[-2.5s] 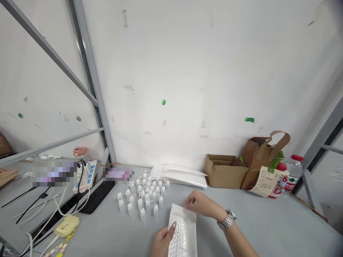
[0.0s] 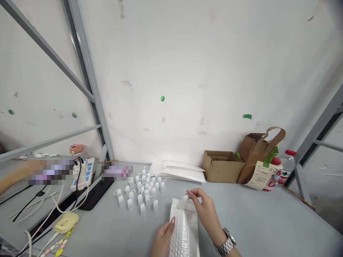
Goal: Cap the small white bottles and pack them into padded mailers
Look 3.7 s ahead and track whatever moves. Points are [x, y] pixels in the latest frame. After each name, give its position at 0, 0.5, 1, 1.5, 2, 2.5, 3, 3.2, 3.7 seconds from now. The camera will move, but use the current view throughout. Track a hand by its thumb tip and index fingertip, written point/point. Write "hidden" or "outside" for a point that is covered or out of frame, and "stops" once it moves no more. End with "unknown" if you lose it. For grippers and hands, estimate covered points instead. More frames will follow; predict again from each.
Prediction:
white padded mailer: [184, 230] [191, 236] [190, 232] [192, 232] [195, 238] [188, 237] [193, 237] [223, 219] [250, 201]
left hand: [176, 219]/[182, 225] [185, 220]/[190, 230] [183, 216]/[186, 220] [194, 230]/[191, 228] [190, 222]/[191, 227] [183, 207]/[183, 213] unknown
right hand: [189, 191]/[188, 197] [187, 203]/[189, 209] [192, 201]/[193, 197] [198, 204]/[192, 205] [194, 214]/[194, 212] [191, 211]/[195, 218] [200, 206]/[203, 217] [241, 190]/[238, 193] [231, 203]/[222, 199]

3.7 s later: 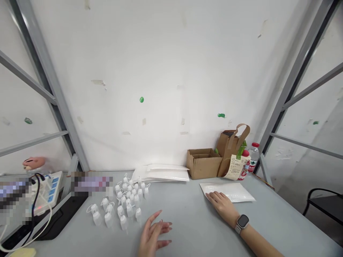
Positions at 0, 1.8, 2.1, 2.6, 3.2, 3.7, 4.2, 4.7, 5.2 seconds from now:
white padded mailer: [163, 171] [175, 243] [168, 243] [170, 235] [171, 236] [165, 235] [161, 236] [169, 235] [169, 235]
small white bottle: [138, 214] [138, 214] [137, 215] [173, 208] hidden hidden hidden hidden hidden
small white bottle: [146, 193] [146, 193] [146, 193] [146, 193] [146, 193] [146, 193] [148, 193] [171, 207] hidden
left hand: [163, 215]/[160, 212] [170, 231]/[166, 220] [167, 229]/[166, 224] [170, 230]/[169, 224] [163, 217]/[169, 229] [157, 216]/[158, 231] [155, 222]/[159, 226] [164, 219]/[164, 236] [163, 218]/[165, 232]
right hand: [212, 197]/[204, 194] [143, 212]/[141, 201] [137, 207]/[136, 213] [177, 195]/[175, 201] [177, 207]/[181, 212] [163, 195]/[161, 195] [149, 183]/[148, 187] [173, 195]/[173, 202] [167, 208]/[175, 223]

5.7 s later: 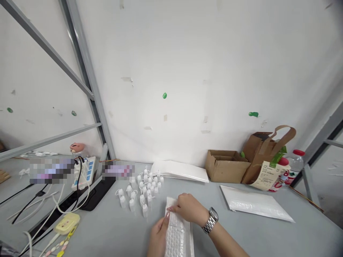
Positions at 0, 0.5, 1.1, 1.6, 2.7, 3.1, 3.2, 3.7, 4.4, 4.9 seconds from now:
white padded mailer: [179, 231] [179, 231] [175, 227] [185, 232] [190, 235] [192, 240] [192, 241] [212, 239] [259, 199] [260, 201]
small white bottle: [162, 181] [162, 181] [163, 182] [180, 201] hidden hidden hidden hidden hidden hidden
left hand: [171, 213]/[176, 222] [171, 213]/[177, 220] [170, 213]/[173, 221] [176, 214]/[182, 219] [185, 220]/[187, 217] [184, 218]/[186, 219] [185, 215]/[185, 220] [187, 214]/[190, 217] [186, 215]/[186, 211] [184, 216]/[187, 213]
right hand: [169, 206]/[179, 214] [173, 211]/[177, 217] [164, 172]/[163, 175] [182, 189]/[182, 194] [194, 207]/[188, 214] [194, 227]/[187, 223] [194, 225]/[188, 223] [221, 216]/[221, 225] [238, 203]/[228, 196] [234, 205]/[234, 198]

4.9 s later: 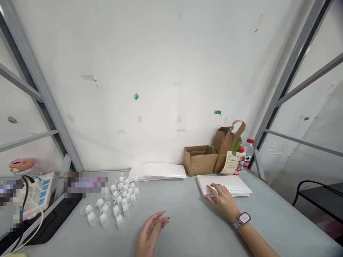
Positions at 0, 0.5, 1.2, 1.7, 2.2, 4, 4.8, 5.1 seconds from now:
white padded mailer: [159, 171] [158, 171] [173, 206] [164, 232] hidden [159, 235] [162, 229] [161, 230]
left hand: [160, 217]/[164, 213] [161, 218]/[165, 215] [149, 213]/[155, 207] [163, 221]/[163, 214] unknown
right hand: [207, 194]/[207, 187] [181, 179]/[176, 172] [186, 210]/[195, 226] [150, 204]/[146, 200] [128, 201]/[125, 205] [136, 185]/[134, 187] [163, 196]/[166, 207] [153, 190]/[153, 195]

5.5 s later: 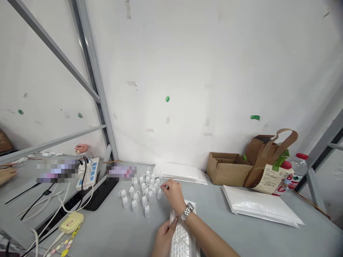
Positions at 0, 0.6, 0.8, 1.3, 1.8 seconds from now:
white padded mailer: [184, 234] [198, 234] [200, 234] [201, 236] [196, 233]
small white bottle: [159, 193] [199, 202] [205, 202] hidden hidden
left hand: [178, 219]/[181, 229] [191, 218]/[195, 223] [193, 218]/[197, 224] [193, 219]/[197, 221] [186, 213]/[190, 217]
right hand: [161, 184]/[158, 189] [205, 195]/[202, 198] [209, 195]/[207, 199] [195, 205]/[198, 217] [202, 205]/[202, 198]

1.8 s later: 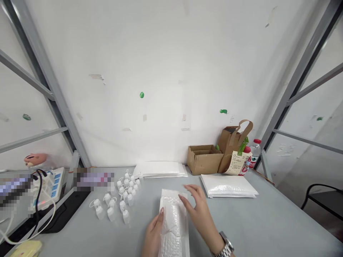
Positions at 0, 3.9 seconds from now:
white padded mailer: [175, 225] [233, 182]
right hand: [181, 197]/[181, 191] [171, 167]/[173, 168]

